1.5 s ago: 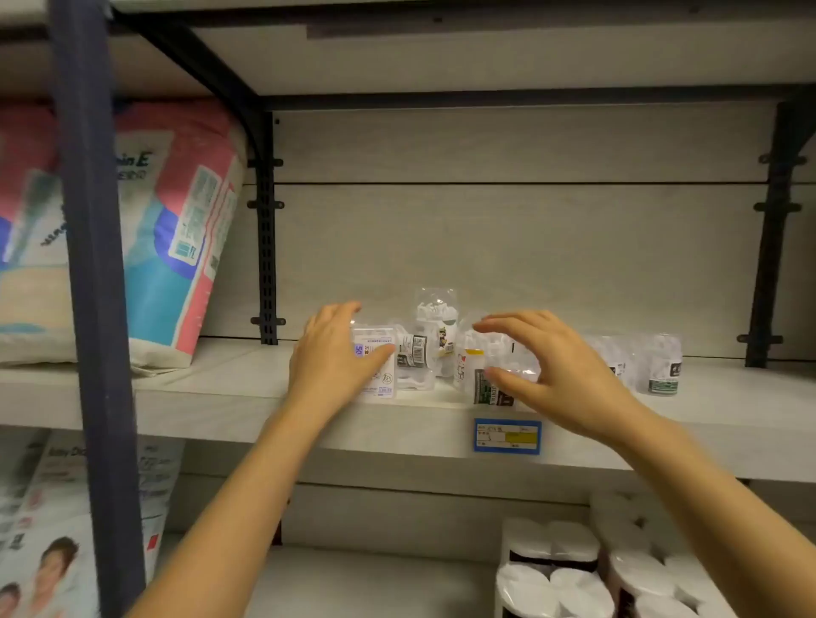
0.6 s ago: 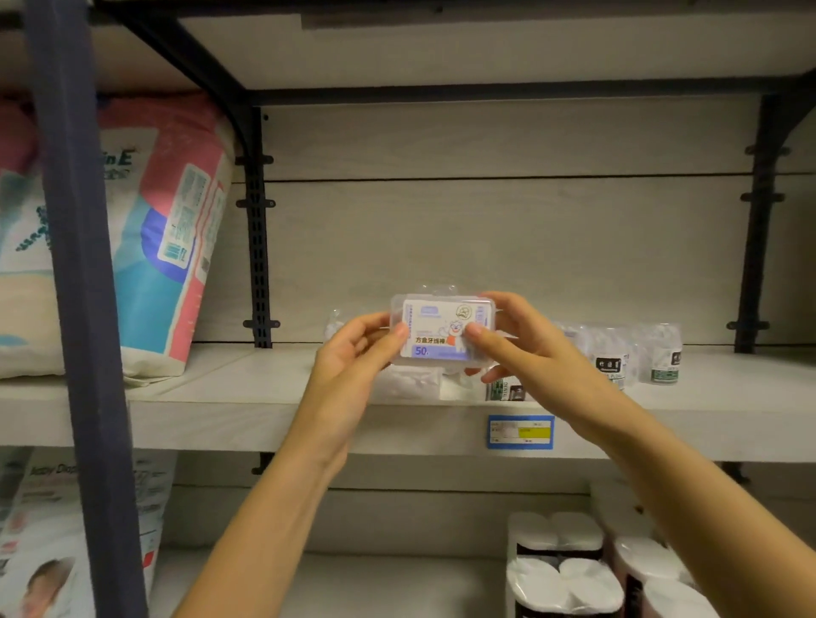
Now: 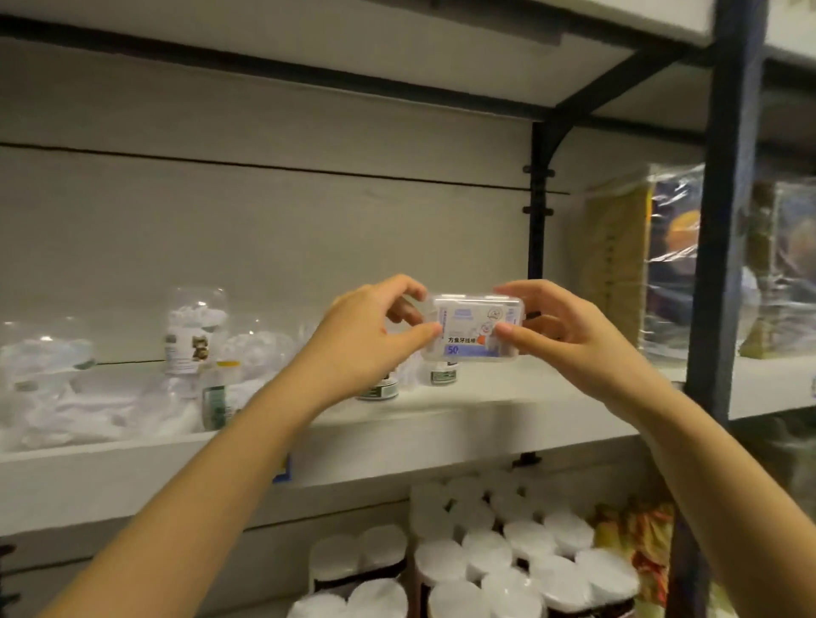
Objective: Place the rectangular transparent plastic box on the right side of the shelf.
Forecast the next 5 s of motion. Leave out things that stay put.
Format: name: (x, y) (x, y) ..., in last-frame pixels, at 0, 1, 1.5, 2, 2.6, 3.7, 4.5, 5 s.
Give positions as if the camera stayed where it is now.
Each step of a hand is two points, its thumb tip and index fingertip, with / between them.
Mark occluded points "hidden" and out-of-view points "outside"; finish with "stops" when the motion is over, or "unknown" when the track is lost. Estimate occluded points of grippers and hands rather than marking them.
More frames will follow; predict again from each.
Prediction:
rectangular clear floss box with purple label: (474, 327) (546, 369) stops
rectangular clear floss box with purple label: hidden hidden hidden hidden hidden (54, 401) (54, 401) (70, 397)
cylindrical clear floss jar with black and green label: (79, 417) (79, 417) (79, 417) (79, 403) outside outside outside outside
domed clear floss jar with bear label: (45, 354) (45, 354) (45, 354) (45, 354) (45, 354) (45, 354) outside (8, 366)
left hand: (443, 319)/(436, 292) (469, 322)/(459, 312) outside (29, 415)/(68, 374) outside outside outside (10, 386)/(6, 321)
right hand: (500, 327)/(490, 292) (513, 332)/(488, 305) (180, 370)/(163, 348) (67, 425)/(99, 349) outside outside/(39, 294) outside/(30, 268) (118, 397)/(122, 370)

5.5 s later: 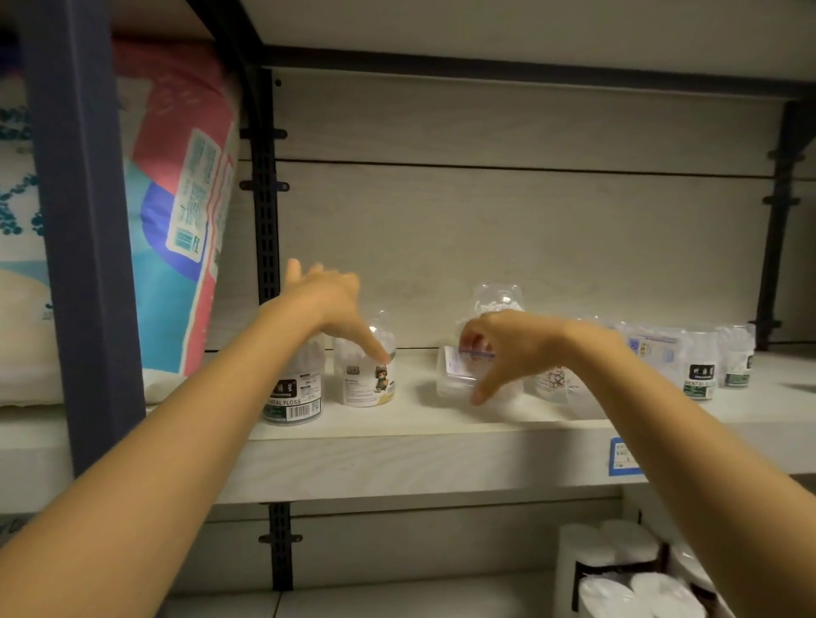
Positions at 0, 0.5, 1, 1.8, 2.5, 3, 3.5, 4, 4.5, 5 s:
rectangular clear floss box with purple label: (477, 371) (525, 329) outside outside outside stops
rectangular clear floss box with purple label: hidden hidden (502, 372) (502, 372) (502, 372) (502, 372) (502, 372) (491, 370) (469, 358) (454, 307)
domed clear floss jar with bear label: (497, 307) (497, 307) (497, 307) (497, 307) (497, 307) (497, 307) (497, 307) (505, 313) (526, 268) (486, 353)
left hand: (394, 357)/(350, 300) (500, 342)/(496, 323) outside outside outside (503, 342)/(504, 341) (494, 360)/(470, 344) (485, 381)/(473, 359) (468, 365)/(442, 331) (456, 327)/(435, 274)
right hand: (469, 400)/(457, 347) (536, 352)/(541, 268) outside outside unknown

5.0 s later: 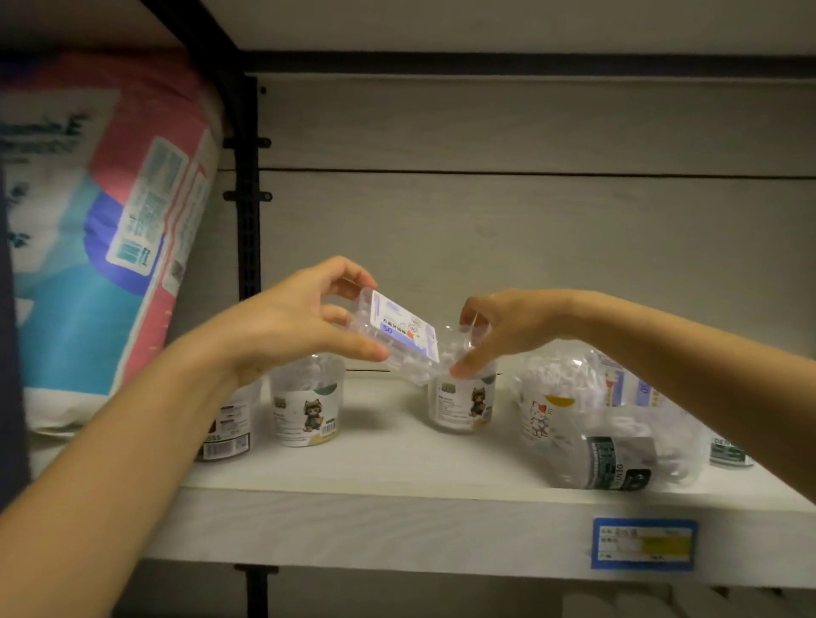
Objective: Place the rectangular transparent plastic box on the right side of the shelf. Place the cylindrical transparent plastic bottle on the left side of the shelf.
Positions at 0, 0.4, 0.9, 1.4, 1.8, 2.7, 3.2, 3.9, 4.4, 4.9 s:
rectangular clear floss box with purple label: (396, 335) (421, 340) (613, 325) outside outside outside outside stops
rectangular clear floss box with purple label: (758, 418) (758, 418) (758, 418) (758, 418) (758, 418) (758, 418) (758, 418) (744, 409) outside outside
rectangular clear floss box with purple label: (653, 394) (653, 394) (653, 394) (653, 394) (653, 394) (653, 394) (653, 394) (653, 394) (653, 394) (680, 412)
left hand: (396, 361)/(387, 294) (393, 380)/(401, 291) (584, 330)/(569, 273) outside outside outside outside (701, 338)/(678, 352) (687, 353)/(686, 324) (719, 398)/(708, 365)
right hand: (450, 370)/(455, 327) (443, 290)/(416, 269) (633, 296)/(585, 265) outside outside outside outside (735, 393)/(713, 363) outside outside

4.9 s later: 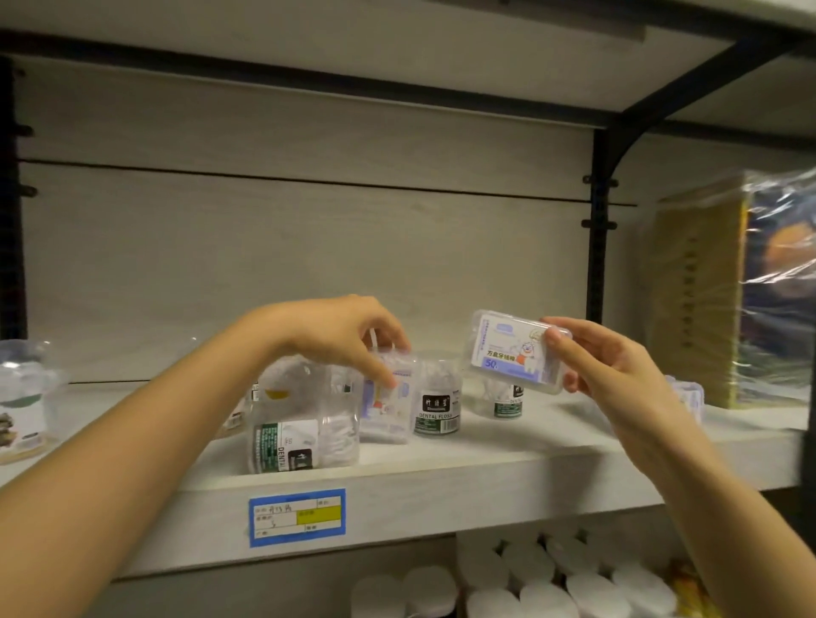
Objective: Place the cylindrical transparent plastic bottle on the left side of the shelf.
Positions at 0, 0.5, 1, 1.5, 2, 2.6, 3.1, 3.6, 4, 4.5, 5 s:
rectangular clear floss box with purple label: (518, 350) (426, 335) (420, 392) (637, 365) (580, 416) (597, 414) stops
rectangular clear floss box with purple label: (388, 396) (353, 324) (371, 367) (584, 349) (551, 392) (575, 391) (571, 403) stops
cylindrical clear floss jar with black and green label: (305, 441) (305, 441) (305, 441) (305, 441) (305, 441) (305, 441) (305, 441) (305, 441) (321, 437) (211, 352) (48, 418)
cylindrical clear floss jar with black and green label: (437, 396) (437, 396) (437, 396) (437, 396) (437, 396) (437, 396) (437, 396) (435, 359) (396, 368) (391, 348) (263, 370)
left hand: (401, 382)/(413, 354) (340, 314)/(359, 314) (407, 396)/(375, 351) (628, 367)/(567, 327) (595, 427)/(517, 377) (587, 421)/(569, 389) (432, 432)/(423, 425) (260, 428)/(270, 401) (327, 447)/(329, 378) (206, 368)/(229, 341) (33, 437)/(78, 399)
right hand: (547, 329)/(533, 320) (481, 326)/(460, 289) (464, 372)/(463, 326) (662, 361)/(610, 302) (586, 415)/(537, 365) (607, 414)/(559, 378) (480, 356)/(460, 327) (416, 343)/(423, 315) (398, 353)/(396, 324) (397, 336)/(384, 304) (226, 372)/(260, 294)

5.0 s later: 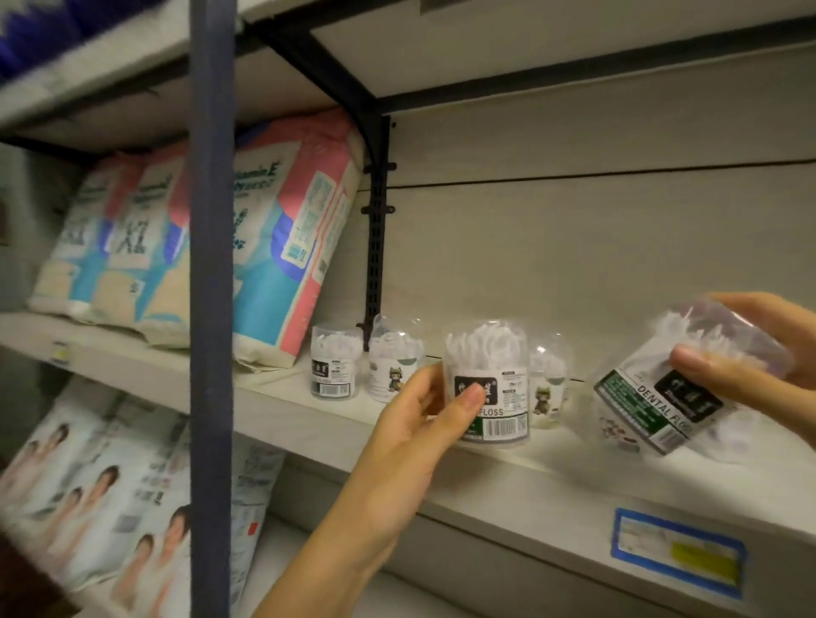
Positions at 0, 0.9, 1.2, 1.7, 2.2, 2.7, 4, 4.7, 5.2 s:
cylindrical clear floss jar with black and green label: (487, 382) (303, 358) (317, 360) stops
cylindrical clear floss jar with black and green label: (689, 377) (357, 370) stops
cylindrical clear floss jar with black and green label: outside outside outside outside outside outside outside (410, 351) (410, 381)
left hand: (485, 395)/(493, 371) (304, 363)/(316, 326) (313, 362)/(323, 329) (320, 336)/(320, 292) (679, 422)/(671, 389) outside outside/(814, 396) (353, 359)/(356, 319) (371, 358)/(391, 341)
right hand: (704, 376)/(665, 293) (314, 362)/(368, 319) (327, 356)/(371, 319) (386, 367)/(404, 324) (738, 449)/(705, 410) outside outside/(786, 352) (373, 329)/(417, 299) (369, 349)/(416, 333)

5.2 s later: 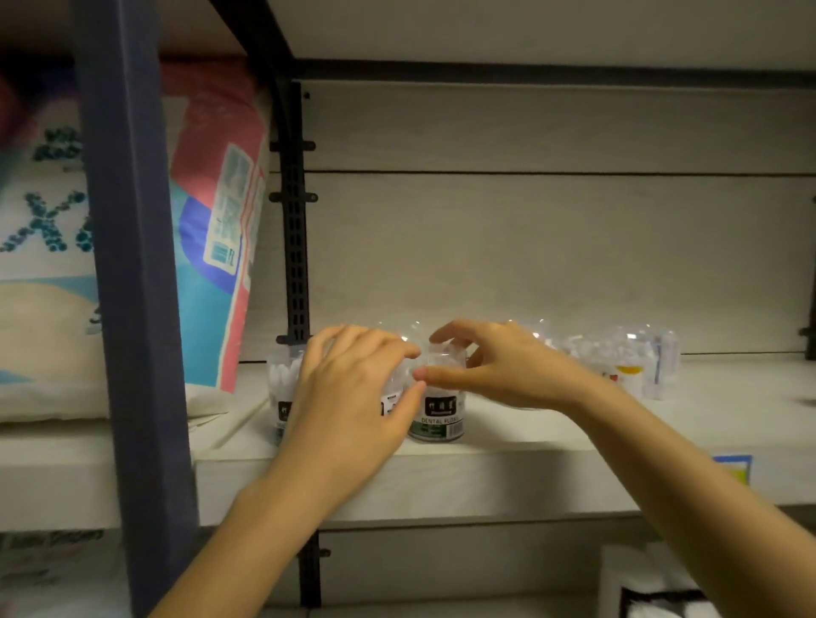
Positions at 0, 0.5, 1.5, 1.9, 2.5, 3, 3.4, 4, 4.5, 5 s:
rectangular clear floss box with purple label: (660, 361) (660, 361) (660, 361) (660, 361) (722, 316) outside outside outside outside outside
domed clear floss jar with bear label: hidden (404, 333) (506, 390) (541, 389) (541, 389) (541, 389) hidden hidden hidden hidden
left hand: (430, 379)/(424, 353) (444, 395)/(444, 353) (474, 394)/(462, 355) (602, 371)/(578, 350) (743, 336)/(700, 312) outside outside outside outside outside
right hand: (411, 369)/(423, 340) (384, 334)/(384, 327) (483, 367)/(485, 335) (690, 286)/(671, 285) (719, 312)/(706, 297) outside outside outside outside outside

